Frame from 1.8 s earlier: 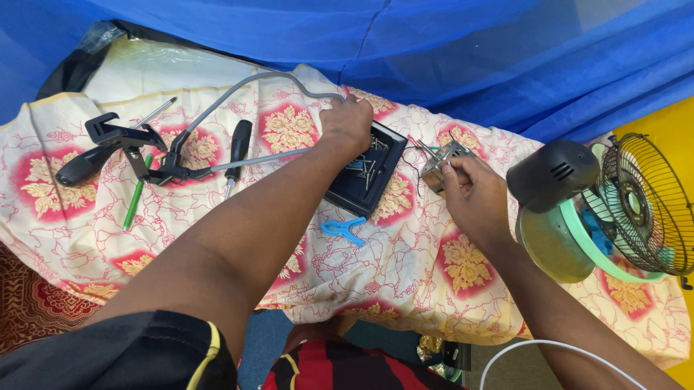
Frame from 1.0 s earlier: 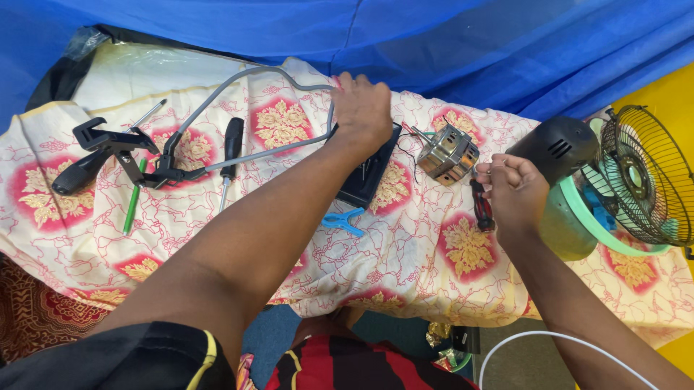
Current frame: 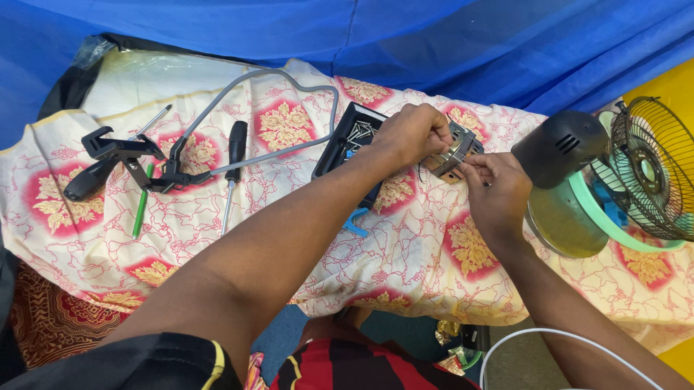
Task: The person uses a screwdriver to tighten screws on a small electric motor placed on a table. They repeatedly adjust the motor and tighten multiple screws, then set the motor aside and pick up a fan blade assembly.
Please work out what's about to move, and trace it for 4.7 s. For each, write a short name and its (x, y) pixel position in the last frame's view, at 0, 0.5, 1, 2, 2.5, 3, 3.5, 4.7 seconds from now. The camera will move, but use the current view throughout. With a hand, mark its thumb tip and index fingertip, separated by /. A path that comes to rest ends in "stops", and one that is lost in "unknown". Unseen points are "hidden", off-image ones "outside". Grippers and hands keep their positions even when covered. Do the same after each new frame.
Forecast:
small metal electric motor: (453, 153) (451, 153) (459, 153) (459, 153) (459, 153) (457, 150) (467, 154) (468, 156)
left hand: (443, 149)/(443, 144) (440, 147)/(444, 140) (449, 150)/(445, 144) (489, 140)/(476, 152) (467, 150)/(483, 145) (482, 140)/(485, 131) (494, 134)/(488, 127) (490, 134)/(485, 128)
right hand: (463, 166)/(470, 160) (463, 167)/(483, 151) (443, 174)/(477, 171) (484, 150)/(490, 139) (500, 164)/(503, 157) (488, 155)/(489, 150) (498, 146)/(499, 143) (499, 141)/(501, 142)

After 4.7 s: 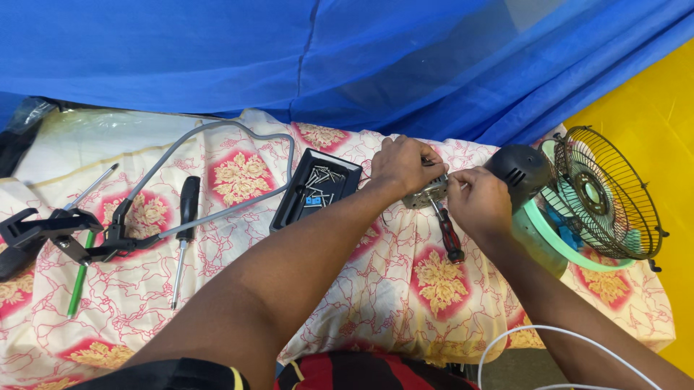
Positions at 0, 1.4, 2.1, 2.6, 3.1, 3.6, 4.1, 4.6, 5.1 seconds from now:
right hand: (450, 178)/(452, 178) (451, 182)/(452, 179) (448, 179)/(449, 181) (449, 180)/(449, 184) (449, 177)/(453, 179) (450, 180)/(450, 179) (451, 184)/(452, 182) (450, 182)/(453, 180) (450, 192)/(448, 176)

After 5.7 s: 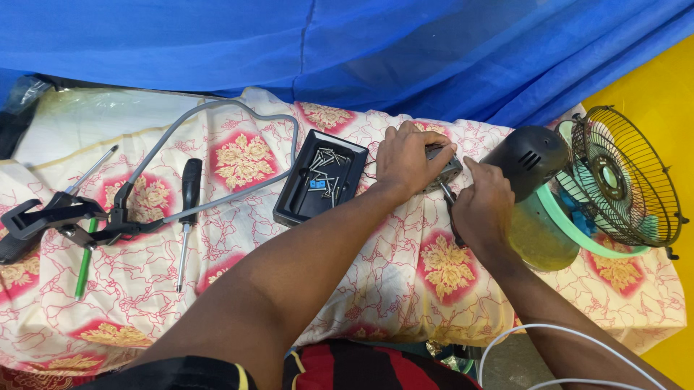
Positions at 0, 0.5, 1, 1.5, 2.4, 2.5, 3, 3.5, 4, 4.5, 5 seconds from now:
small metal electric motor: (442, 167) (446, 164) (446, 155) (442, 149) (413, 139) (412, 139) (413, 137) (414, 137) stops
red and black handled screwdriver: (452, 212) (452, 212) (450, 207) (472, 182) (463, 192) (460, 193) (458, 196) (456, 196) (458, 193) (466, 192) (467, 188)
left hand: (455, 151)/(445, 143) (456, 149)/(447, 142) (470, 173)/(419, 126) (464, 180)/(432, 125) (410, 155)/(394, 128) (401, 159)/(396, 142) (409, 157)/(396, 133) (405, 153)/(400, 140) (404, 155)/(402, 139) (406, 158)/(402, 145) (405, 156)/(400, 145)
right hand: (471, 188)/(466, 157) (486, 185)/(480, 150) (432, 210)/(456, 195) (466, 190)/(474, 194) (462, 203)/(470, 195) (460, 203)/(470, 195) (458, 207)/(467, 199) (455, 204)/(461, 194) (459, 201)/(462, 193) (466, 202)/(470, 197) (468, 205)/(472, 194)

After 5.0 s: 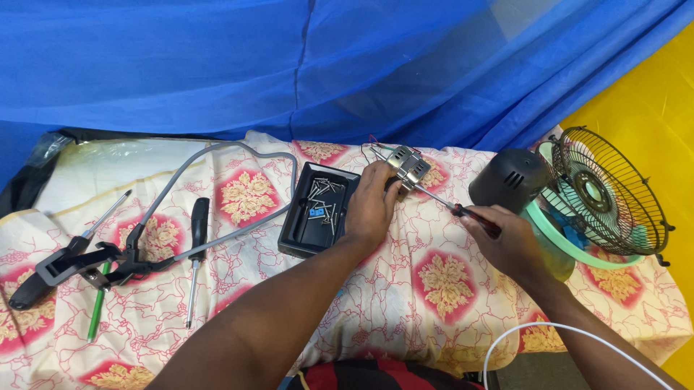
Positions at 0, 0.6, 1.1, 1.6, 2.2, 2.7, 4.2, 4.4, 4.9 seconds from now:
right hand: (464, 224)/(467, 212) (473, 210)/(470, 221) (488, 213)/(480, 209) (493, 214)/(486, 207) (490, 216)/(482, 216) (481, 222)/(479, 213) (471, 223)/(472, 211) (474, 214)/(478, 225) (471, 210)/(474, 222)

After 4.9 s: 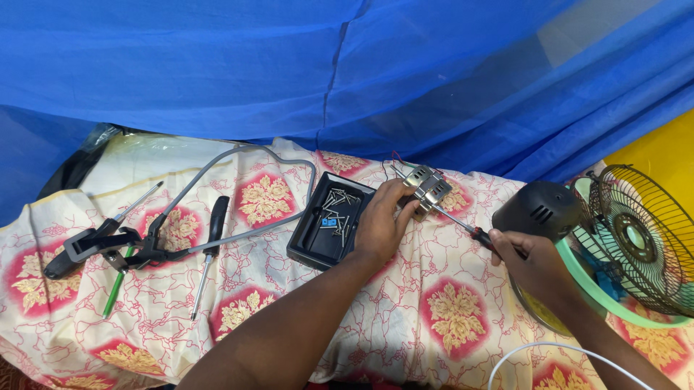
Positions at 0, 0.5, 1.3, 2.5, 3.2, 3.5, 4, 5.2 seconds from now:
right hand: (492, 241)/(493, 253) (492, 244)/(492, 240) (486, 251)/(496, 238) (479, 258)/(490, 245) (478, 260)/(487, 253) (480, 259)/(480, 268) (486, 252)/(478, 261) (481, 256)/(476, 252)

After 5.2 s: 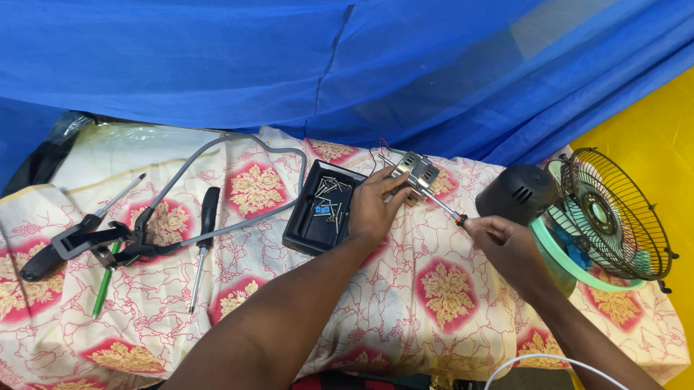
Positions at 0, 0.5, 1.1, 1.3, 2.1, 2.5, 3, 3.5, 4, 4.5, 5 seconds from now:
right hand: (472, 233)/(467, 230) (479, 229)/(480, 246) (477, 228)/(481, 249) (476, 242)/(481, 231) (482, 217)/(476, 243) (479, 241)/(480, 229) (478, 237)/(480, 230) (469, 237)/(469, 231) (469, 237)/(476, 229) (473, 233)/(471, 232) (474, 223)/(472, 236)

